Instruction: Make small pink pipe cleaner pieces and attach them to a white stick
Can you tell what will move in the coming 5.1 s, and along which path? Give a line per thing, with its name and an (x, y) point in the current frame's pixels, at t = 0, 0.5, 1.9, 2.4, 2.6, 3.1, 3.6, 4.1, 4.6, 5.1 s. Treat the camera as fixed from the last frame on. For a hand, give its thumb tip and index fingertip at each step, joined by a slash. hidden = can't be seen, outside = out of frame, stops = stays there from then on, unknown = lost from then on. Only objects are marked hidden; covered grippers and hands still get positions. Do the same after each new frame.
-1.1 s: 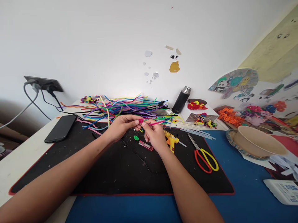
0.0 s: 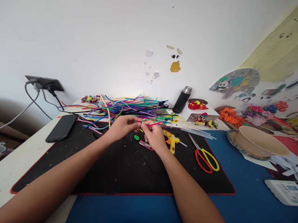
small pink pipe cleaner piece: (142, 123) (142, 123) (144, 124) (143, 123) (142, 124) (141, 124) (134, 120) (132, 115) (129, 111) (129, 112)
left hand: (144, 124)/(142, 124) (144, 122)/(140, 123) (141, 128)/(142, 128) (143, 123)/(140, 123) (142, 124)/(139, 124) (140, 124)/(139, 125) (133, 119)/(133, 120) (131, 115)/(132, 116) (128, 113)/(129, 113) (128, 114)/(130, 114)
right hand: (141, 124)/(142, 128) (141, 124)/(139, 126) (144, 125)/(144, 129) (143, 124)/(146, 132) (142, 125)/(149, 135) (142, 126)/(147, 136) (147, 124)/(144, 126) (165, 143)/(165, 146) (172, 143)/(174, 148) (156, 144)/(156, 146)

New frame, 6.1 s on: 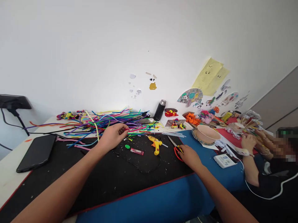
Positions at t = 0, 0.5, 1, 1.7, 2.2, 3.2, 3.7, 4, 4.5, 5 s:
small pink pipe cleaner piece: (129, 130) (129, 129) (125, 125) (122, 123) (122, 124) (129, 129) (131, 130) (132, 130) (133, 134) (135, 142)
scissors with red and yellow handles: (177, 149) (180, 152) (163, 158) (136, 163) (134, 163) (133, 157) (135, 158) (135, 159) (137, 162) (138, 168)
left hand: (128, 131)/(128, 132) (128, 131)/(128, 131) (124, 126)/(125, 127) (119, 123)/(121, 123) (119, 124)/(121, 124) (126, 129)/(126, 130) (128, 131)/(128, 132) (129, 133)/(129, 134) (130, 137)/(130, 138) (131, 143)/(132, 145)
right hand: (180, 152)/(179, 148) (178, 151)/(179, 151) (167, 153)/(160, 155) (139, 153)/(128, 156) (142, 150)/(125, 154) (128, 148)/(128, 153) (130, 147)/(129, 152) (129, 148)/(130, 153) (129, 154)/(131, 157) (133, 163)/(132, 162)

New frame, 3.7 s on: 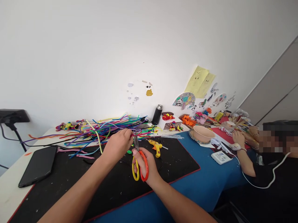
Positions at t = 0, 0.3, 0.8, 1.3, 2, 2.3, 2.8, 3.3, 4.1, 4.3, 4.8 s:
small pink pipe cleaner piece: (133, 134) (134, 134) (135, 138) (137, 146) (133, 138) (136, 138) (138, 140) (137, 141) (139, 140) stops
scissors with red and yellow handles: (139, 159) (140, 161) (141, 164) (142, 170) (144, 167) (167, 153) (171, 150) stops
left hand: (130, 136)/(131, 137) (131, 137)/(131, 138) (132, 141)/(133, 142) (134, 147)/(134, 149) (135, 140)/(132, 141) (139, 141)/(134, 141) (140, 142)/(136, 143) (139, 142)/(136, 143) (140, 140)/(137, 142) (143, 140)/(139, 142) (144, 140)/(141, 142)
right hand: (134, 149)/(133, 155) (134, 151)/(134, 156) (134, 157)/(135, 160) (137, 166)/(136, 166) (137, 160)/(139, 166) (159, 148)/(162, 152) (170, 144)/(170, 146) (138, 142)/(137, 145) (140, 140)/(140, 146) (142, 139)/(141, 146) (143, 137)/(143, 144)

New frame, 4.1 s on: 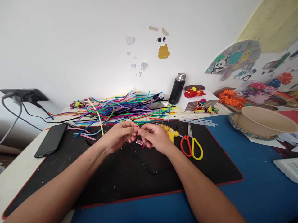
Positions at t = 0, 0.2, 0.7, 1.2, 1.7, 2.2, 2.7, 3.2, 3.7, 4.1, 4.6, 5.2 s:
left hand: (139, 129)/(137, 130) (142, 130)/(138, 131) (143, 130)/(140, 132) (138, 132)/(141, 130) (132, 134)/(141, 131) (138, 131)/(140, 132) (142, 129)/(138, 132) (141, 132)/(138, 134) (141, 129)/(142, 128) (141, 127)/(141, 125) stops
right hand: (138, 129)/(140, 136) (139, 128)/(141, 136) (141, 127)/(143, 135) (142, 126)/(143, 133) (140, 127)/(141, 133) (141, 127)/(143, 132) (140, 129)/(142, 132) (140, 128)/(144, 132) (141, 126)/(144, 130) (141, 126)/(141, 129) (140, 128)/(140, 130) (141, 129)/(141, 127)

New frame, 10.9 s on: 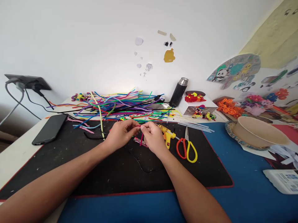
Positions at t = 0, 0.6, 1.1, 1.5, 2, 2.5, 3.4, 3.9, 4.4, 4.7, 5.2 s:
right hand: (139, 127)/(141, 130) (142, 122)/(142, 127) (141, 124)/(142, 127) (140, 124)/(141, 127) (141, 123)/(142, 126) stops

